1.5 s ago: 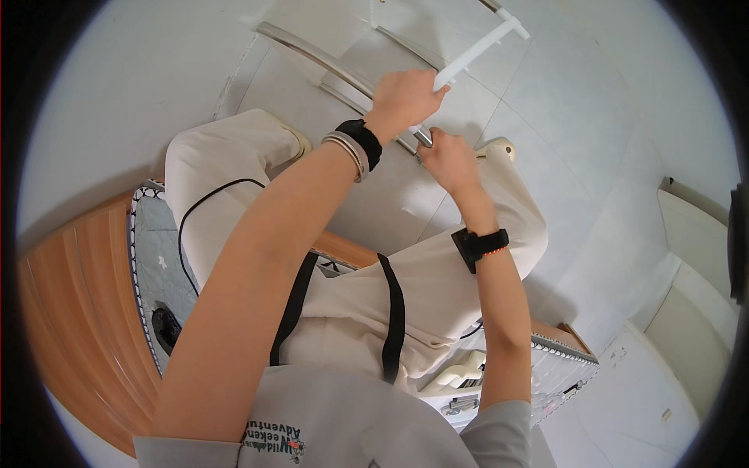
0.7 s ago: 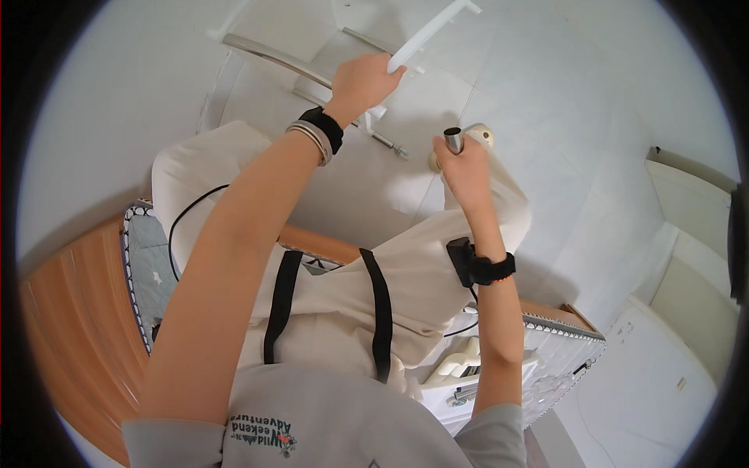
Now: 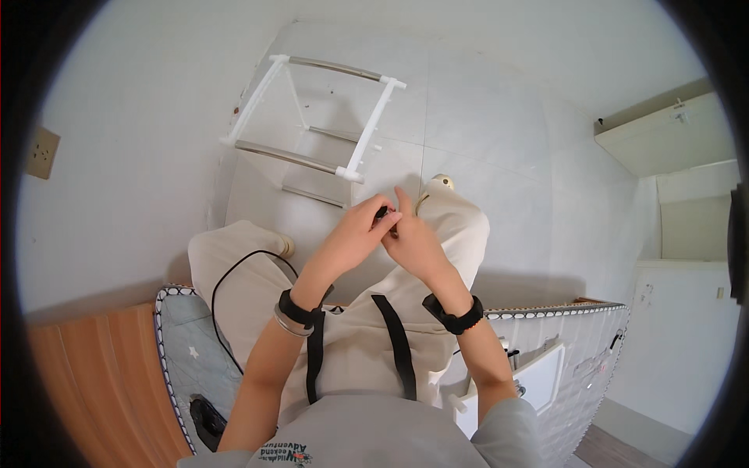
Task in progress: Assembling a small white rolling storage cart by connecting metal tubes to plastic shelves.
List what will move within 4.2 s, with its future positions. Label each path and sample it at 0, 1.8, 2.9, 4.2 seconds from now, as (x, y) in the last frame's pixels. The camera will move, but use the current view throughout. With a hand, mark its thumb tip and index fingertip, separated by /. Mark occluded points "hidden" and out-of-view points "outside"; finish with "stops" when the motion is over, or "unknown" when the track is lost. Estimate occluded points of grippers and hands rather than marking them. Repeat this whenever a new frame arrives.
short metal leg tube: (384, 215) (375, 238) (379, 237) (386, 242)
small caster wheel: hidden (390, 241) (392, 241) (405, 242)
left hand: (400, 218)/(394, 213) (366, 232)/(365, 232) (370, 233)/(370, 230) (387, 251)/(382, 234)
right hand: (388, 228)/(401, 190) (374, 248)/(378, 238) (380, 244)/(386, 236) (401, 242)/(407, 237)

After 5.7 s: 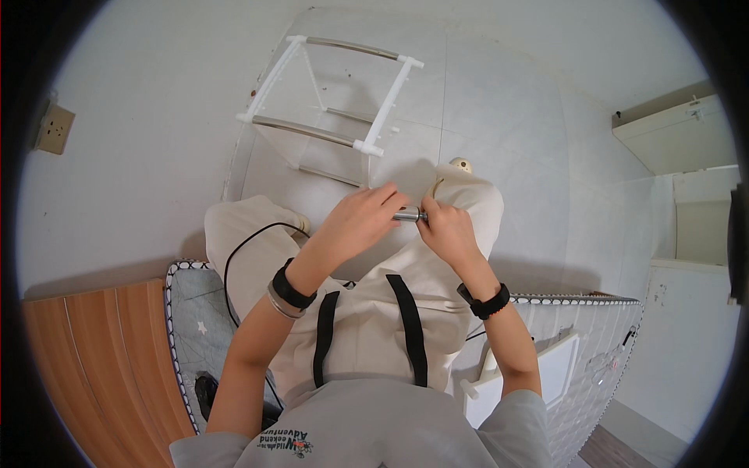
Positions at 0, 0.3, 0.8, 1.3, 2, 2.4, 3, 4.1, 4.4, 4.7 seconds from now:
short metal leg tube: (403, 214) (401, 215) (396, 218) (384, 212) (397, 221) (576, 327) (542, 369) (542, 369) hidden hidden
small caster wheel: (425, 215) (424, 216) (422, 215) (424, 217) (419, 236) (585, 330) (558, 380) hidden hidden hidden
left hand: (400, 228)/(401, 208) (400, 227)/(400, 207) (400, 234)/(397, 212) (379, 221)/(382, 203) (400, 231)/(406, 212) (378, 215)/(385, 203) (376, 212)/(382, 204) (347, 190)/(341, 175) (324, 169)/(322, 133) (319, 162)/(318, 131)
right hand: (419, 215)/(427, 212) (419, 215)/(426, 212) (419, 213)/(425, 210) (416, 217)/(429, 215) (407, 243)/(420, 229) (575, 310)/(581, 320) (560, 364)/(558, 376) (524, 152)/(527, 143) (373, 136)/(378, 121) (345, 160)/(343, 150)

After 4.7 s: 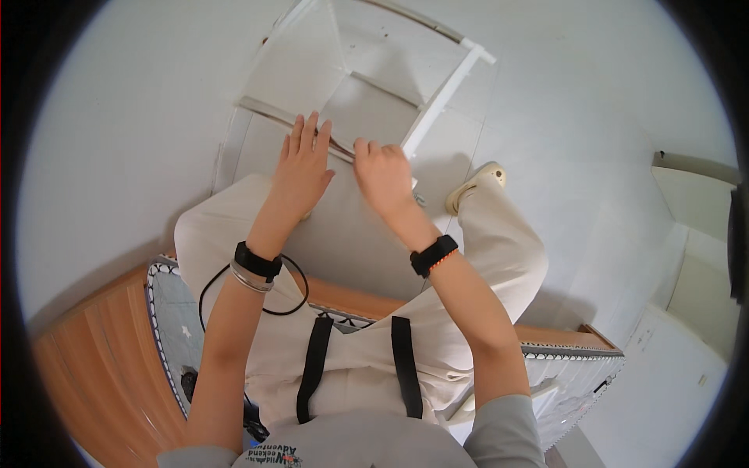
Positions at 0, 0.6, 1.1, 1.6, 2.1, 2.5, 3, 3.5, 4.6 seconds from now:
white cart frame with shelves and metal tubes: (357, 84) (368, 134) (373, 141) (353, 119) (369, 109) (371, 106) (361, 96) (350, 99) (343, 102)
short metal leg tube with caster wheel: (419, 200) (419, 200) (419, 200) (419, 200) (419, 200) (392, 214) (394, 192) (409, 202) (417, 205)
left hand: (327, 166)/(330, 126) (331, 220)/(342, 197) (320, 246)/(314, 232) (319, 227)/(310, 216) (351, 189)/(336, 182) (368, 204)/(362, 188) (374, 184)/(372, 168) (370, 182)/(370, 173) (367, 187)/(396, 155)
right hand: (362, 167)/(362, 153) (452, 128)/(462, 124) (481, 118)/(489, 124) (458, 78)/(464, 67) (459, 145)/(459, 140) (389, 216)/(396, 206) (386, 187)/(392, 186) (389, 191)/(392, 192) (395, 190)/(396, 189)

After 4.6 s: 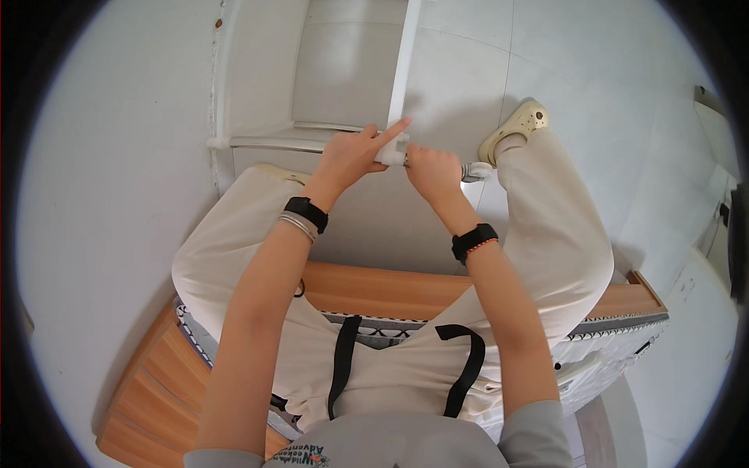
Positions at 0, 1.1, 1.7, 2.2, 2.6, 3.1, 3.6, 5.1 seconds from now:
white cart frame with shelves and metal tubes: (318, 73) (318, 73) (317, 75) (318, 75) (317, 77) (316, 60) (290, 99) (290, 99)
short metal leg tube with caster wheel: (445, 168) (444, 174) (444, 172) (436, 166) (471, 177) (435, 179) outside outside
left hand: (379, 166)/(406, 122) (378, 167)/(405, 124) (381, 165)/(406, 122) (381, 166)/(407, 122) (380, 166)/(404, 122) (380, 167)/(405, 118) (427, 339)/(429, 308) (369, 339)/(365, 345)
right hand: (413, 162)/(415, 161) (410, 162)/(413, 163) (412, 167)/(414, 167) (416, 167)/(420, 164) (444, 166)/(447, 165) (411, 150)/(429, 140) (392, 343)/(451, 235) (410, 369)/(414, 351)

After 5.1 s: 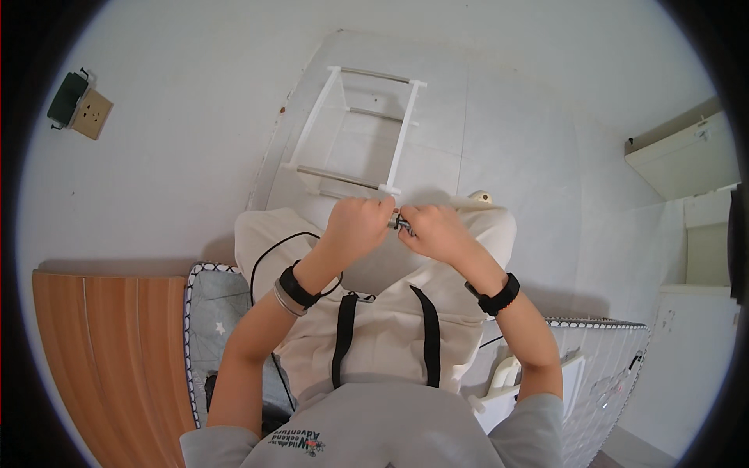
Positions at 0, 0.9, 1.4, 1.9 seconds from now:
left hand: (380, 220)/(380, 213) (387, 238)/(397, 216) stops
right hand: (405, 230)/(406, 221) (407, 231)/(414, 223) (412, 232)/(421, 224) (413, 231)/(422, 223)

